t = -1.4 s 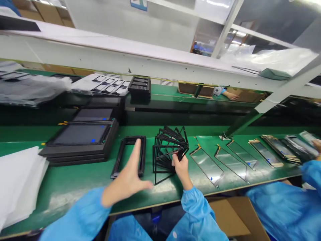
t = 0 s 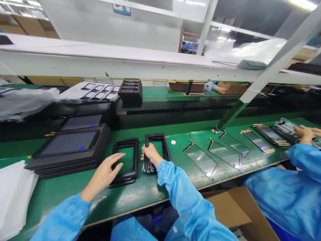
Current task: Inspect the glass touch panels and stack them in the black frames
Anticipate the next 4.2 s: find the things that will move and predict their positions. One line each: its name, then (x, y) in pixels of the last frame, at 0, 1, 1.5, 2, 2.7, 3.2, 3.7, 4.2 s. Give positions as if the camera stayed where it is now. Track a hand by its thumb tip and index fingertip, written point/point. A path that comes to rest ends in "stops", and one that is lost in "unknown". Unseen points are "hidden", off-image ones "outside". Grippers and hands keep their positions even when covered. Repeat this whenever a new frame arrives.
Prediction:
black plastic frame: hidden hidden (156, 153) (165, 165) (172, 183) (177, 184) (177, 184) (177, 190)
glass touch panel: (201, 160) (201, 160) (198, 165) (193, 171) (181, 184) (177, 183) (174, 178) (174, 180)
left hand: (124, 163)/(125, 155) (131, 158)/(132, 150) (151, 140)/(149, 138) (156, 151)/(155, 142) (160, 171)/(161, 159) (162, 168)/(161, 156) (162, 168)/(161, 157) (162, 175)/(162, 165)
right hand: (136, 150)/(139, 148) (166, 154)/(163, 155) (196, 179)/(199, 168) unknown

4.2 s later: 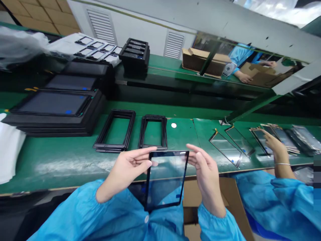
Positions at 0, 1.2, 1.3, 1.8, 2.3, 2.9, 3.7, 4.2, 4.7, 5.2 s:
black plastic frame: (167, 179) (159, 186) (157, 176) (154, 171) (155, 173) (154, 178) (153, 182) (160, 187) (158, 172) (168, 153)
glass touch panel: (167, 179) (159, 186) (156, 176) (154, 170) (155, 172) (153, 178) (153, 182) (160, 187) (158, 172) (168, 153)
left hand: (154, 161)/(156, 149) (157, 169)/(165, 151) (150, 158)/(154, 146) (137, 155)/(133, 146) (138, 155)/(133, 148) (156, 162)/(161, 161) (153, 160)/(156, 160) (156, 177)/(163, 155) (144, 156)/(141, 149) (148, 159)/(151, 151)
right hand: (195, 153)/(189, 147) (173, 161)/(170, 157) (183, 157)/(175, 160) (190, 154)/(183, 162) (193, 159)/(183, 162) (183, 166)/(181, 163) (182, 155)/(172, 168) (164, 162)/(160, 170) (188, 162)/(186, 156) (191, 158)/(187, 146)

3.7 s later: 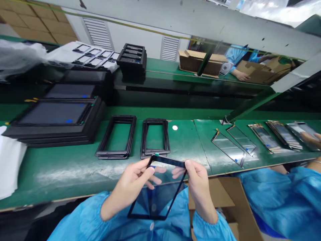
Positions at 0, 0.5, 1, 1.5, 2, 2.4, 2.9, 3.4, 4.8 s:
black plastic frame: (158, 188) (165, 193) (162, 177) (172, 157) (170, 165) (172, 165) (172, 168) (171, 168) (167, 173)
glass touch panel: (158, 188) (165, 193) (162, 177) (172, 157) (170, 165) (172, 165) (174, 168) (171, 168) (167, 173)
left hand: (157, 166)/(160, 164) (161, 183)/(166, 159) (148, 161)/(144, 154) (152, 164)/(154, 156) (157, 177)/(161, 168) (159, 186)/(162, 161) (159, 184)/(164, 156) (158, 163)/(163, 153) (154, 165)/(162, 160)
right hand: (186, 159)/(176, 172) (168, 166)/(165, 175) (192, 165)/(189, 159) (195, 160)/(189, 148) (177, 162)/(186, 148) (179, 162)/(189, 150) (181, 164)/(189, 151) (181, 166)/(190, 155) (163, 184)/(161, 174)

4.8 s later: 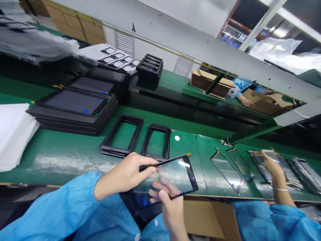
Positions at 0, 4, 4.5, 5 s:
glass touch panel: (226, 171) (226, 171) (226, 171) (231, 176)
black foam board: hidden (18, 112) (66, 100) (72, 99)
left hand: (156, 169)/(164, 167) outside (24, 99)/(30, 98) (142, 130)/(142, 129)

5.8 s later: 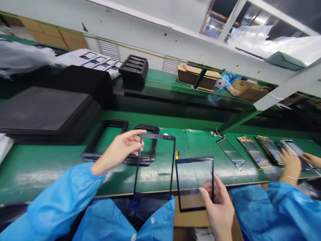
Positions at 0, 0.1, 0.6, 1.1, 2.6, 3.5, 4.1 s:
glass touch panel: (196, 184) (183, 186) (165, 185) (159, 180) (155, 188) (155, 180) (151, 189)
black plastic frame: (154, 167) (157, 176) (156, 177) (158, 180) (154, 191) (153, 182) (152, 191)
left hand: (144, 144)/(146, 132) (145, 153)/(148, 141) (144, 162)/(147, 151) (145, 162)/(146, 149) (149, 177)/(155, 159) (139, 164)/(137, 155) (153, 173)/(158, 170)
right hand: (202, 187)/(209, 174) (191, 183)/(199, 167) (173, 180)/(179, 164) (169, 179)/(177, 163) (165, 167)/(164, 163) (186, 170)/(180, 168) (182, 176)/(180, 174)

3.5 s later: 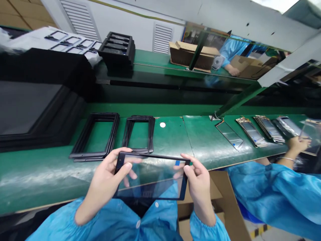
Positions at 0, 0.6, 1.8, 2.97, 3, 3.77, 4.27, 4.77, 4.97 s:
glass touch panel: (151, 177) (149, 188) (151, 188) (144, 184) (139, 180) outside stops
glass touch panel: (229, 135) (229, 135) (229, 135) (229, 135) (229, 135) (229, 135) (209, 147) (192, 171) (170, 175)
black plastic frame: (151, 177) (149, 188) (151, 188) (144, 184) (139, 180) outside stops
black plastic frame: hidden hidden hidden hidden hidden hidden (137, 135) (147, 153) (152, 162)
left hand: (133, 161)/(130, 151) (150, 169)/(155, 165) (145, 172)/(150, 153) (138, 162)/(145, 161) (129, 158)/(137, 155) unknown
right hand: (185, 161)/(179, 158) (181, 168)/(179, 164) (166, 161)/(161, 174) (172, 167)/(169, 156) (172, 167)/(170, 153) (206, 146)/(205, 143) (201, 156)/(203, 150) (201, 173)/(201, 167) (184, 165)/(185, 154)

